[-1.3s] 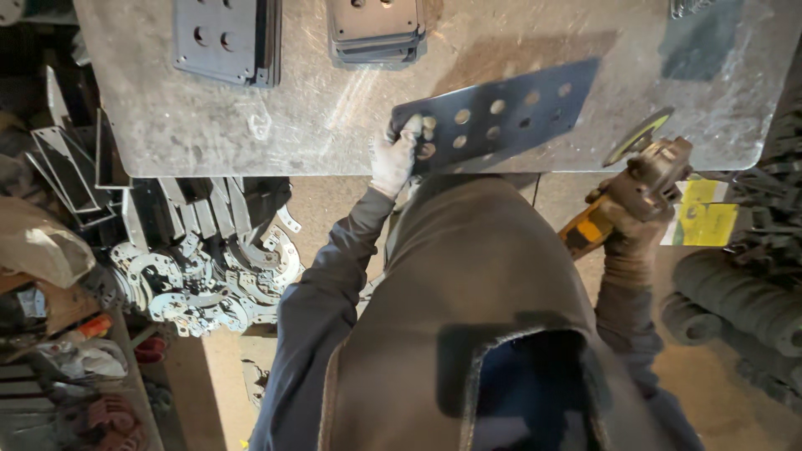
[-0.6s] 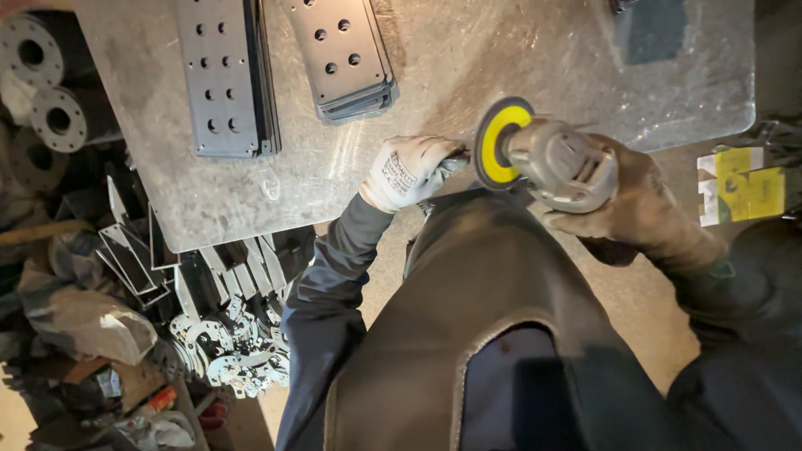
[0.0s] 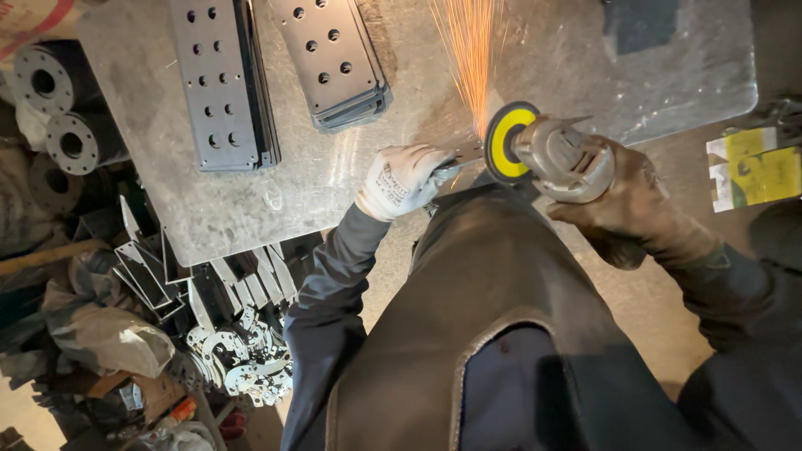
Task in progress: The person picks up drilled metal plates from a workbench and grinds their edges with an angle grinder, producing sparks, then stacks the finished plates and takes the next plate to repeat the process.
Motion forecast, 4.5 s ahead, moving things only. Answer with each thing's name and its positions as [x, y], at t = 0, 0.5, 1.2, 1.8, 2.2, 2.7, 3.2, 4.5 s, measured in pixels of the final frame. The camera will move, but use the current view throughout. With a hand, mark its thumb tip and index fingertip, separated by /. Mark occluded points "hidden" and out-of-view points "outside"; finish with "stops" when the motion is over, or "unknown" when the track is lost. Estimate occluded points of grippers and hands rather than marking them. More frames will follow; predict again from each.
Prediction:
drilled metal plate: [482, 148] [505, 141] [516, 137] [503, 126] [515, 133] [528, 137] [494, 152] [471, 146]
yellow angle grinder: [573, 172] [617, 174] [657, 171] [651, 179] [596, 171] [543, 188] [572, 174] [633, 173]
left hand: [436, 177]/[447, 154] [435, 171]/[439, 157] [433, 171]/[435, 159] [426, 164]/[425, 150] [447, 166]/[453, 152] [440, 187]/[452, 158] [446, 179]/[449, 166] [379, 181]/[381, 168]
right hand: [553, 216]/[566, 149] [588, 189]/[594, 149] [635, 165]/[638, 146] [631, 180]/[636, 156] [567, 204]/[599, 136] [527, 237]/[546, 148] [546, 210]/[574, 145] [617, 163]/[621, 142]

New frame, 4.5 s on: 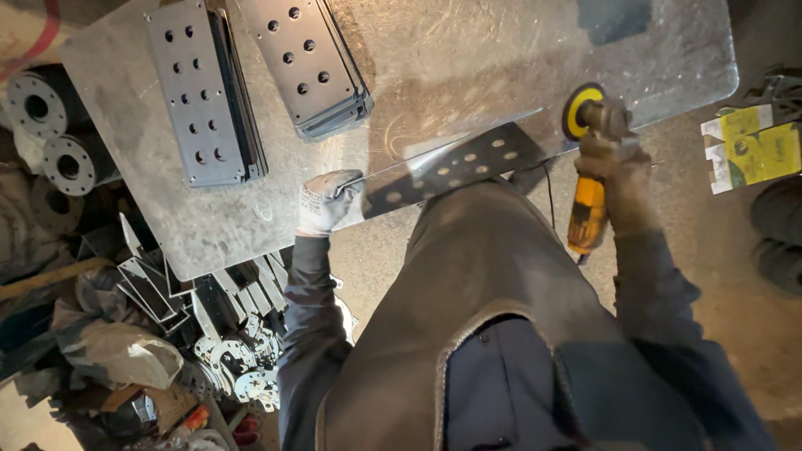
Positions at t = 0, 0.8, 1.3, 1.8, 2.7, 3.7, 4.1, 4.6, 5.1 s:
drilled metal plate: [444, 148] [435, 157] [438, 161] [438, 161] [440, 162] [454, 144] [455, 160] [463, 166] [464, 167]
yellow angle grinder: [595, 165] [595, 187] [586, 195] [584, 197] [590, 196] [615, 181] [625, 182] [627, 189] [635, 192]
left hand: [358, 187]/[359, 174] [475, 153]/[479, 144] [470, 161]/[476, 148] [465, 164]/[471, 151] [469, 166]/[471, 151] [509, 135]/[507, 131] [506, 159]/[508, 149] [514, 170]/[515, 159] [513, 174]/[509, 162]
right hand: [580, 156]/[582, 137] [578, 202]/[574, 157] [572, 209]/[567, 171] [564, 211]/[567, 175] [566, 215]/[577, 178] [588, 202]/[620, 162] [603, 208]/[607, 164] [611, 207]/[602, 159] [615, 211]/[607, 157]

